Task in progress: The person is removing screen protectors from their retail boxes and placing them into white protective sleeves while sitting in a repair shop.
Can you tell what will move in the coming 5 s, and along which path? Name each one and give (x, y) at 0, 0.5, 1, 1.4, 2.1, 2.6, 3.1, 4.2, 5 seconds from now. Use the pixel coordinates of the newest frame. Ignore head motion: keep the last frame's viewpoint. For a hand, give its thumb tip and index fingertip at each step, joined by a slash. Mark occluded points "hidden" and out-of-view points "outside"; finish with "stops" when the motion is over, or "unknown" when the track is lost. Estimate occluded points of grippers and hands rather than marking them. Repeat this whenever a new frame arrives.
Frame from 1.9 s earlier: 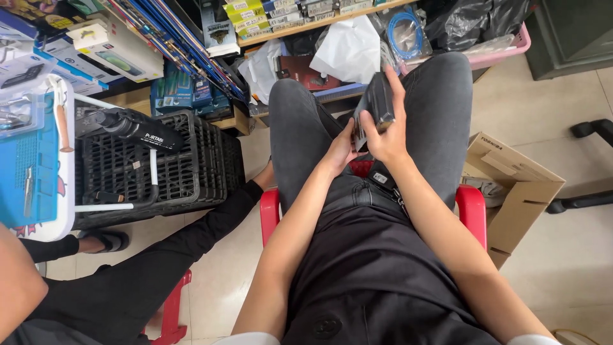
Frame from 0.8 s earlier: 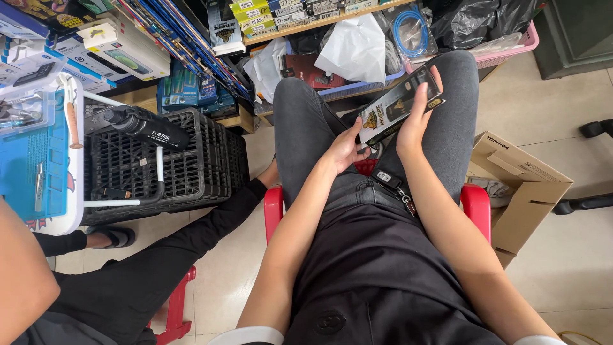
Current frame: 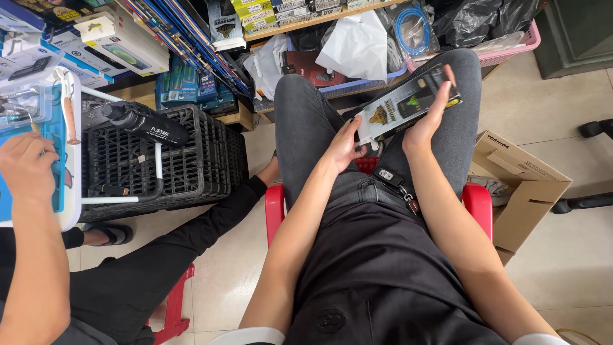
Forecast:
black and silver retail box: (405, 106) (411, 99) (495, 81) (569, 100) (474, 232) hidden hidden hidden hidden
stack of white sleeved screen protectors: hidden (363, 131) (385, 114) (397, 141) (396, 146) (393, 147) (369, 126) (356, 131) (367, 135)
left hand: (362, 114)/(364, 122) (360, 113)/(362, 123) (355, 111)/(342, 111) (376, 123)/(378, 123) (385, 125)/(369, 121) (367, 114)/(366, 121) (338, 103)/(357, 109) (350, 110)/(350, 107) (369, 119)/(360, 105)
right hand: (456, 86)/(458, 69) (461, 72)/(455, 55) (560, 70)/(540, 39) outside/(599, 90) (483, 209)/(493, 217) (470, 105)/(480, 89) (344, 121)/(365, 78) (371, 117)/(382, 92) (390, 110)/(392, 97)

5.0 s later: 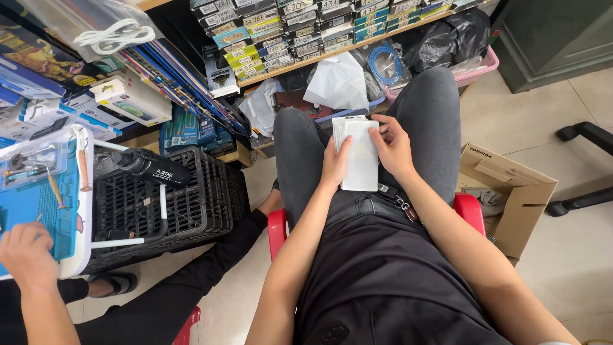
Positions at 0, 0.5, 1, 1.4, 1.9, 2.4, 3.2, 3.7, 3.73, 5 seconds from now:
stack of white sleeved screen protectors: (355, 153) (337, 132) (344, 154) (354, 179) (348, 169) (348, 165) (352, 162) (351, 160) (349, 159) (345, 169)
single white protective sleeve: (359, 155) (356, 156) (366, 140) (362, 156) (366, 161) (366, 163) (368, 162) (364, 163) (362, 163) (354, 170)
black screen protector with gold logo: hidden hidden hidden hidden hidden hidden (380, 119) (403, 103) (410, 98) (373, 120)
left hand: (355, 138)/(346, 128) (345, 130)/(336, 127) (337, 133)/(323, 115) (370, 144)/(365, 145) (379, 152)/(369, 156) (379, 151)/(369, 155) (378, 150)/(373, 154) (367, 151)/(363, 155) (365, 150)/(363, 154) (352, 144)/(357, 152)
right hand: (373, 129)/(374, 118) (365, 130)/(365, 126) (386, 114)/(384, 106) (373, 126)/(369, 121) (378, 120)/(372, 129) (366, 127)/(367, 130) (385, 103)/(378, 112) (425, 83)/(415, 84) (432, 81)/(423, 79) (388, 109)/(397, 86)

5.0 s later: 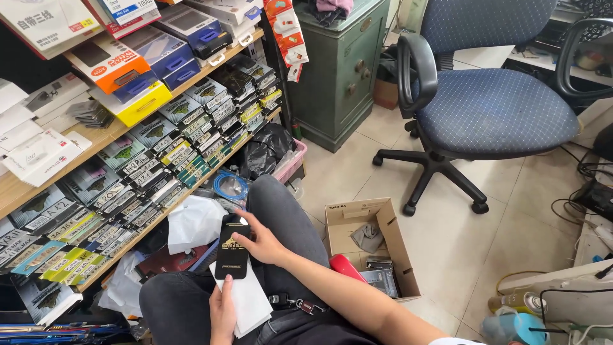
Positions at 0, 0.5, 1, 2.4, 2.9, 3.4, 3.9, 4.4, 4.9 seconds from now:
single white protective sleeve: (245, 298) (237, 292) (244, 288) (243, 292) (241, 290) (239, 289) (244, 289) (233, 288) (244, 288)
black screen protector with gold logo: (233, 246) (213, 244) (224, 248) (229, 250) (226, 247) (218, 249) (227, 247) (200, 254) (228, 247)
left hand: (228, 277)/(239, 278) (215, 276)/(222, 271) (227, 273)/(237, 273) (228, 274)/(238, 285) (224, 274)/(234, 284) (222, 274)/(233, 281) (228, 269)/(239, 277) (211, 278)/(223, 279) (230, 269)/(239, 278)
right hand: (235, 235)/(233, 212) (229, 275)/(212, 275) (220, 278)/(206, 270) (226, 244)/(220, 224) (221, 273)/(209, 273) (223, 269)/(209, 258) (233, 239)/(230, 217) (222, 276)/(216, 281) (234, 237)/(230, 216)

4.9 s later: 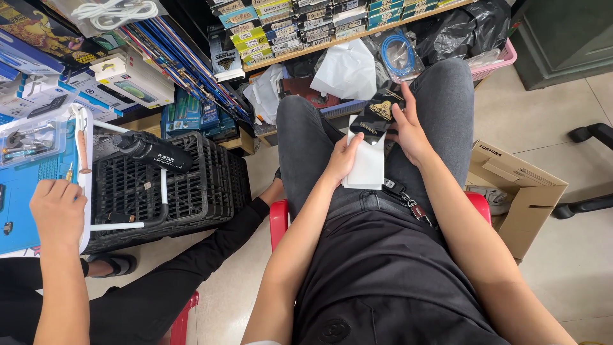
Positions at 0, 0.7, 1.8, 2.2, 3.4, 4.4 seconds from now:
stack of white sleeved screen protectors: (356, 163) (356, 161) (358, 164) (356, 158) (349, 160) (343, 159)
single white protective sleeve: (366, 157) (365, 155) (367, 158) (363, 153) (355, 160) (350, 160)
left hand: (366, 132)/(366, 146) (361, 131)/(362, 144) (368, 134)/(368, 147) (358, 130)/(362, 141) (351, 132)/(347, 140) (346, 129)/(343, 144)
right hand: (395, 105)/(403, 81) (372, 125)/(359, 119) (392, 106)/(389, 87) (369, 122)/(356, 116) (380, 122)/(367, 107) (375, 130)/(360, 124)

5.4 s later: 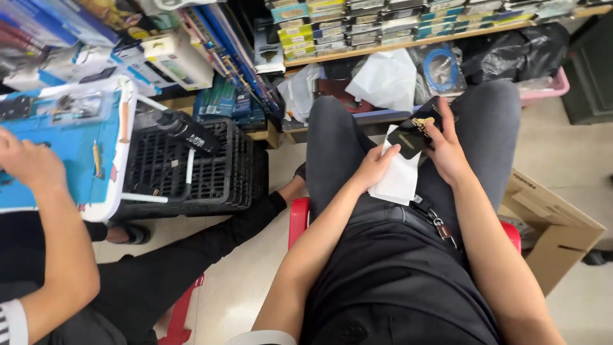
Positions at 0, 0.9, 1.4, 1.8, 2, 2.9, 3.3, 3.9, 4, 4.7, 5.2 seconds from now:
stack of white sleeved screen protectors: (389, 172) (382, 167) (386, 173) (384, 173) (384, 171) (385, 175) (385, 172) (387, 173) (387, 173) (387, 151) (387, 152)
black screen protector with gold logo: (420, 127) (405, 112) (417, 127) (419, 126) (413, 122) (421, 128) (420, 124) (420, 120) (421, 120) (456, 106) (441, 113)
left hand: (404, 146)/(404, 156) (387, 138)/(390, 150) (400, 144)/(397, 159) (402, 144)/(398, 159) (397, 143)/(394, 156) (400, 145)/(397, 160) (398, 144)/(395, 159) (404, 142)/(400, 158) (406, 144)/(402, 160) (403, 145)/(406, 144) (402, 143)/(408, 146)
right hand: (426, 120)/(443, 94) (400, 146)/(390, 135) (420, 127)/(421, 108) (426, 125)/(431, 102) (421, 127)/(424, 106) (435, 120)/(453, 98) (401, 143)/(390, 134) (432, 121)/(449, 103) (423, 122)/(428, 108) (465, 108)/(466, 104) (448, 112)/(449, 101)

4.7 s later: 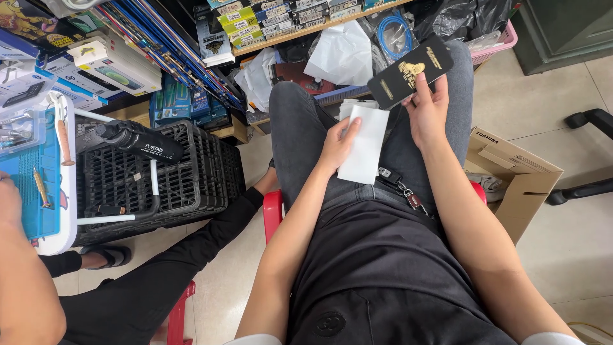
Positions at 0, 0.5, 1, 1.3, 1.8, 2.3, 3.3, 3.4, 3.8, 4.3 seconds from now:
stack of white sleeved screen protectors: (351, 129) (350, 131) (350, 130) (347, 130) (350, 125) (362, 140) (378, 138) (379, 138) (381, 138) (371, 142)
single white protective sleeve: (364, 145) (366, 145) (366, 145) (364, 145) (360, 143) (498, 85) hidden hidden hidden hidden
black screen protector with gold logo: (410, 73) (396, 82) (382, 94) (371, 109) hidden hidden hidden hidden hidden hidden
left hand: (364, 121)/(368, 120) (363, 119)/(370, 121) (361, 123)/(369, 123) (364, 119)/(368, 122) (361, 117)/(364, 118) (350, 115)/(368, 131) (370, 117)/(386, 133) (371, 116)/(389, 132) (373, 116)/(390, 133) (361, 120)/(375, 132)
right hand: (418, 73)/(419, 68) (403, 79)/(402, 68) (389, 94)/(405, 62) (386, 97)/(387, 86) (367, 116)/(370, 113) (548, 56)/(555, 48) (461, 191)/(463, 186) (459, 191)/(459, 185) (442, 186)/(444, 177) (515, 180)/(531, 170)

